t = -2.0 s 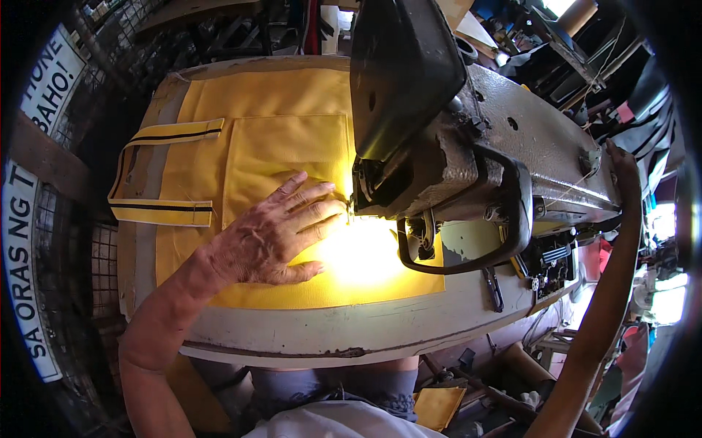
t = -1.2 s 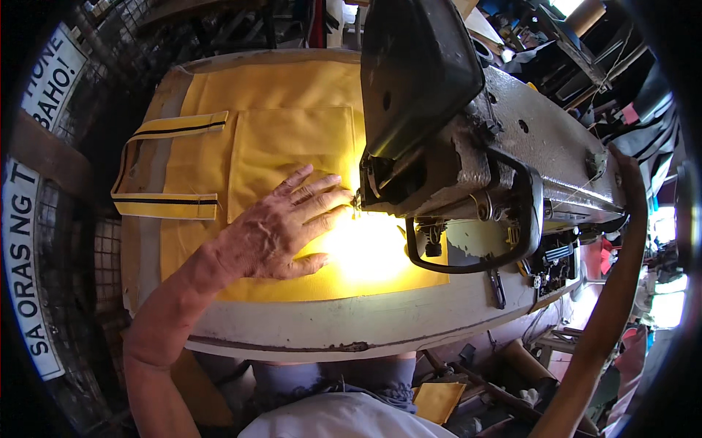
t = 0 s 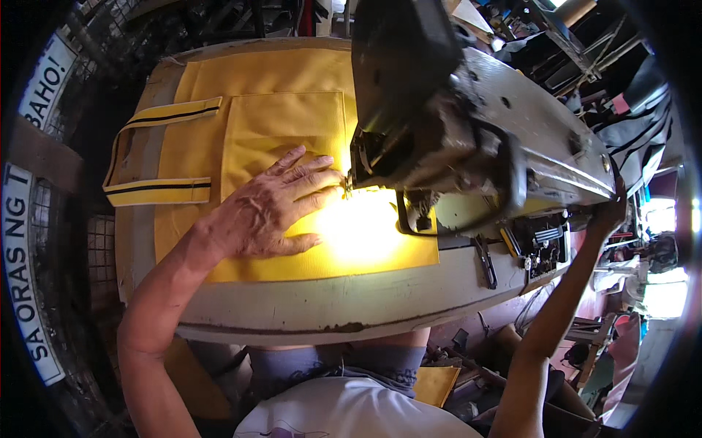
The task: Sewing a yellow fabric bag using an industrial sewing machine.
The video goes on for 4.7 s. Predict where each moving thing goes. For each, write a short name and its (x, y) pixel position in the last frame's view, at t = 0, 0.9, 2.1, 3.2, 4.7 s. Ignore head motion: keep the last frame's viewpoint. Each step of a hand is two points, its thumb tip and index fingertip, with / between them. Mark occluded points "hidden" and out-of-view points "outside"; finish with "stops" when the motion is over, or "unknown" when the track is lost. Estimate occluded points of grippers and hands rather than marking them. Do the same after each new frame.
yellow fabric bag with striped handle: (285, 153) (308, 249) (318, 257) (308, 276) (313, 255)
left hand: (318, 238)/(333, 194) (337, 287)/(342, 266) (278, 261)/(299, 249) (289, 263)/(269, 218) (348, 309)/(354, 303)
right hand: (617, 176)/(616, 169) (399, 300)/(401, 286) (335, 212)/(324, 196) (298, 259)/(286, 246) (391, 315)/(389, 302)

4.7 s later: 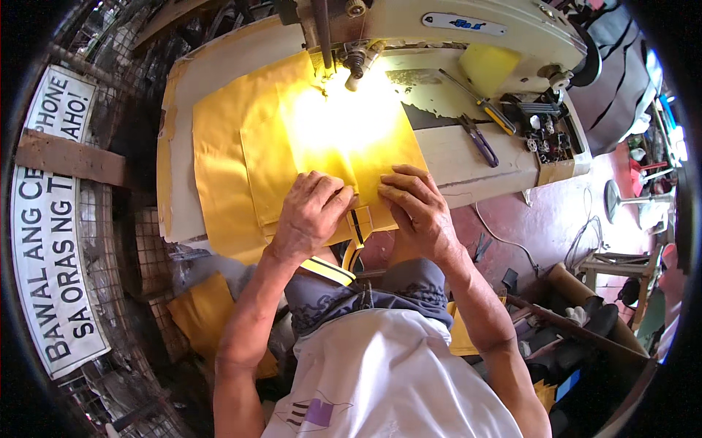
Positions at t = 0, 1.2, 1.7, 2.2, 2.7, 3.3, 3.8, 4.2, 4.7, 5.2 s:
yellow fabric bag with striped handle: (307, 153) (296, 151) (302, 143) (299, 135) (301, 132) (298, 121) (299, 120) (294, 114) (294, 108) (293, 108)
left hand: (350, 203)/(350, 191) (344, 198)/(344, 188) (347, 174)/(326, 131) (346, 172)/(327, 122) (345, 172)/(330, 129) (333, 142)/(321, 102) (326, 141)/(321, 114) (325, 146)/(329, 127) (321, 138)/(330, 119) (322, 147)/(328, 125)
right hand: (392, 204)/(385, 188) (380, 217)/(362, 192) (384, 221)/(362, 196) (384, 221)/(360, 193) (380, 216)/(356, 188) (370, 186)/(349, 155) (369, 180)/(344, 145) (361, 164)/(339, 134) (363, 152)/(341, 124) (360, 155)/(345, 130)

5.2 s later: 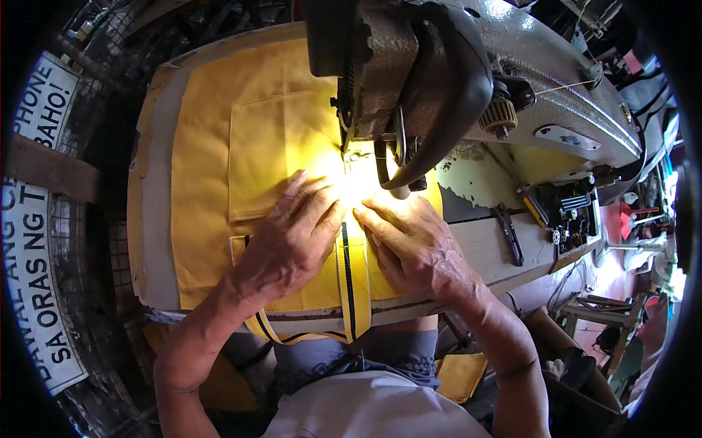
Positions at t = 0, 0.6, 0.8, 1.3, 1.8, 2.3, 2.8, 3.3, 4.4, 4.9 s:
yellow fabric bag with striped handle: (298, 170) (295, 154) (291, 151) (288, 143) (289, 142) (289, 142) (291, 147) (290, 159) (288, 148) (288, 151)
left hand: (332, 230)/(342, 201) (337, 218)/(341, 186) (332, 206)/(340, 175) (334, 193)/(340, 164) (349, 199)/(341, 163) (346, 198)/(342, 166) (343, 200)/(346, 172) (349, 225)/(347, 194) (347, 213)/(347, 178) (344, 210)/(345, 176)
right hand: (377, 244)/(364, 214) (378, 223)/(361, 187) (415, 228)/(404, 203) (549, 227)/(569, 206) (547, 225)/(568, 203) (547, 224)/(566, 202) (547, 223)/(554, 204) (547, 223)/(555, 205) (626, 166)/(632, 151) (612, 185)/(617, 173)

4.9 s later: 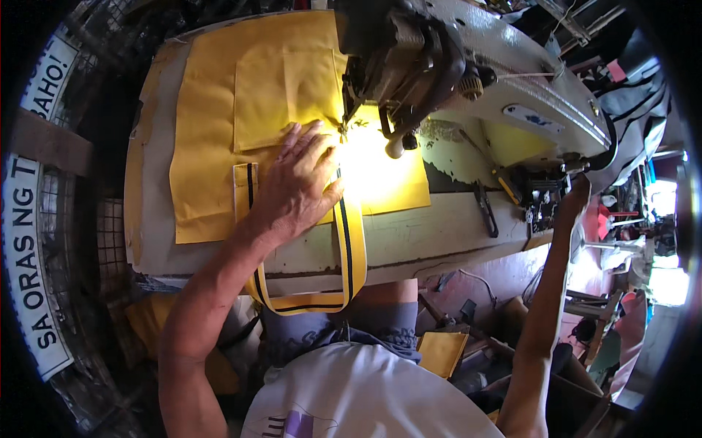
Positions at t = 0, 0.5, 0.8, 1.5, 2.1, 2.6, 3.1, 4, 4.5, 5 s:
yellow fabric bag with striped handle: (291, 123) (295, 133) (295, 129) (267, 141) (236, 157) (249, 171) (246, 168) (241, 170) (233, 173) (236, 180)
dark thread snips: (486, 210) (486, 210) (486, 210) (486, 210) (486, 210) (393, 203) (317, 189) (222, 225) (200, 222) (352, 257)
left hand: (337, 178)/(341, 147) (342, 192)/(343, 163) (341, 190)/(338, 172) (318, 178)/(315, 135) (303, 181)/(296, 175) (309, 154)/(308, 153) (312, 153)/(308, 154) (200, 223)/(194, 221) (201, 231)/(193, 223) (155, 235)/(160, 240)
right hand: (586, 178)/(591, 168) (530, 199)/(540, 183) (601, 160)/(615, 150) (597, 117)/(598, 101) (541, 192)/(552, 174) (412, 214)/(405, 197) (310, 191)/(323, 182) (239, 228)/(235, 207) (220, 228)/(211, 215) (351, 259)/(350, 241)

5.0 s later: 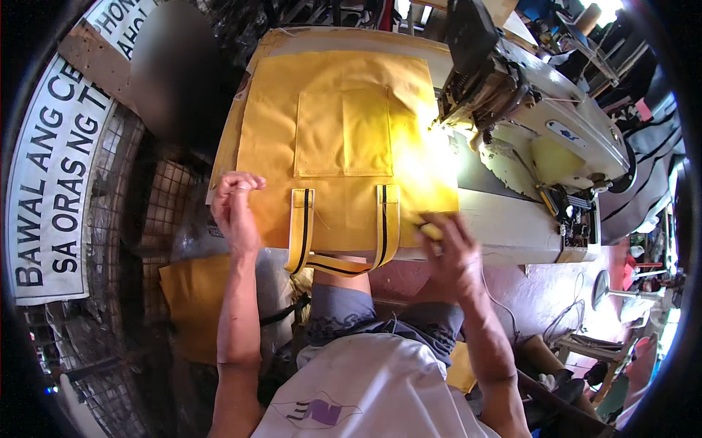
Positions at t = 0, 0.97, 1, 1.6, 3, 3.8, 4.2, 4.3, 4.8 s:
yellow fabric bag with striped handle: (342, 151) (289, 129) (286, 130) (277, 126) (220, 277) (335, 181) stops
dark thread snips: (430, 228) (456, 210) (443, 209) (336, 131) (515, 199) (513, 199) (407, 190) stops
left hand: (250, 181)/(255, 186) (299, 172)/(295, 157) (276, 169)/(277, 156) (252, 170)/(266, 151) unknown
right hand: (424, 235)/(427, 218) (452, 210)/(461, 194) (438, 210)/(447, 194) (339, 142)/(344, 134) (510, 199)/(520, 187) (510, 197)/(519, 183) (405, 196)/(413, 175) stops

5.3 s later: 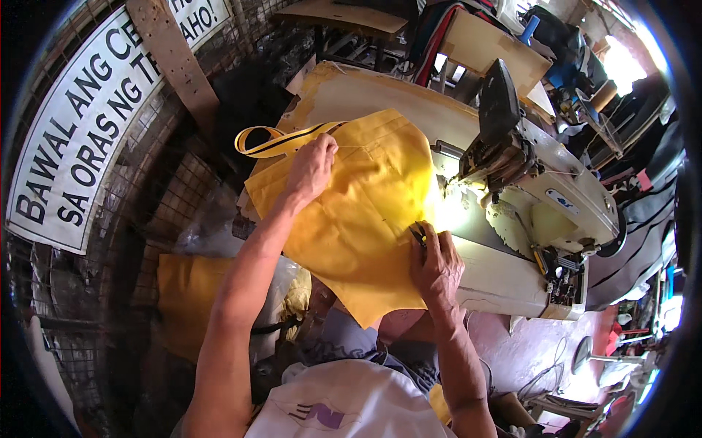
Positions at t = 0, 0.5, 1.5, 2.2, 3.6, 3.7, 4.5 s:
yellow fabric bag with striped handle: (353, 210) (350, 205) (350, 217) (350, 217) (350, 218) (347, 220) (289, 133)
dark thread snips: (419, 235) (398, 195) (525, 254) hidden (518, 264) stops
left hand: (335, 148)/(331, 146) (339, 153)/(336, 153) (260, 248)/(268, 238) outside (319, 271)/(328, 265) (300, 255)/(309, 243) (409, 5)/outside
right hand: (416, 242)/(425, 224) (389, 200)/(399, 187) (519, 251)/(526, 244) (532, 240)/(538, 234) (414, 296)/(398, 278) (418, 298)/(403, 279) (366, 313)/(356, 307)

